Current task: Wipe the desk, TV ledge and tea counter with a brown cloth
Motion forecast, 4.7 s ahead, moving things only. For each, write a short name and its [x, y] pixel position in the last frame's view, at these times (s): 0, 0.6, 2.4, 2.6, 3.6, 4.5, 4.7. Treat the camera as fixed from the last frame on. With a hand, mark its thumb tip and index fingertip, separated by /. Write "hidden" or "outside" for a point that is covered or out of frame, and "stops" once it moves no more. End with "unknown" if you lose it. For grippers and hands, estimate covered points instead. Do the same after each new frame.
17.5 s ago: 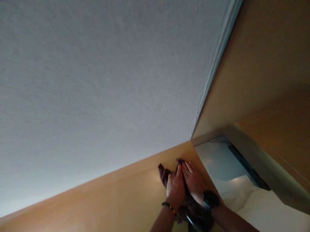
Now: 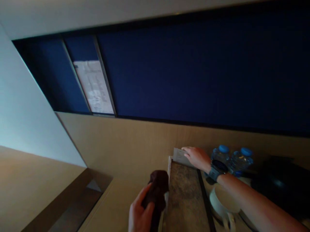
brown cloth: [157, 190] [172, 177] hidden outside outside [203, 163] [187, 163]
printed menu card: [181, 156] [192, 166] [226, 154] [217, 161] [178, 156] hidden hidden
left hand: [154, 203]/[154, 185] [158, 150]/[160, 146] unknown
right hand: [186, 153]/[185, 154] [203, 166]/[200, 169] [245, 168]/[240, 158] [238, 170]/[231, 160] [196, 172]/[195, 158] unknown

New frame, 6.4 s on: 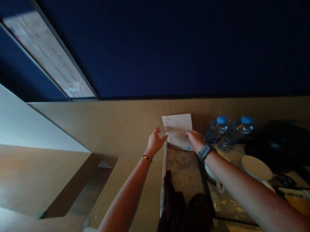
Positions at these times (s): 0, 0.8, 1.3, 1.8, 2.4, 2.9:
brown cloth: [182, 209] [182, 209] [182, 220] outside outside outside
printed menu card: [178, 131] [180, 126] stops
black-rimmed tea tray: [245, 193] [245, 193] [245, 193] [245, 193] [253, 181] [248, 178]
left hand: [166, 136]/[163, 132] [168, 128]/[167, 128] [189, 225]/[196, 201] outside/[203, 217] outside outside/[254, 224]
right hand: [184, 130]/[185, 134] [185, 157]/[180, 153] outside/[262, 219] outside outside outside

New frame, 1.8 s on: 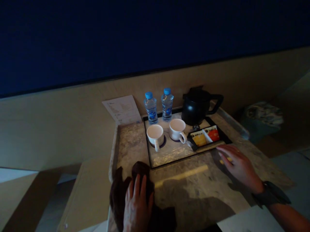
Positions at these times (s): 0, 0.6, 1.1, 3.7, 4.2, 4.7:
brown cloth: [136, 193] [226, 168] [195, 191] [148, 139] [161, 124] hidden
black-rimmed tea tray: [182, 140] [182, 138] [180, 136] [191, 156] stops
left hand: [147, 191]/[145, 176] [252, 163]/[245, 155] [177, 179]/[175, 164] [149, 134]/[153, 125] [173, 122]/[180, 119] unknown
right hand: [220, 155]/[215, 149] [235, 145]/[222, 145] [224, 152]/[215, 150] unknown

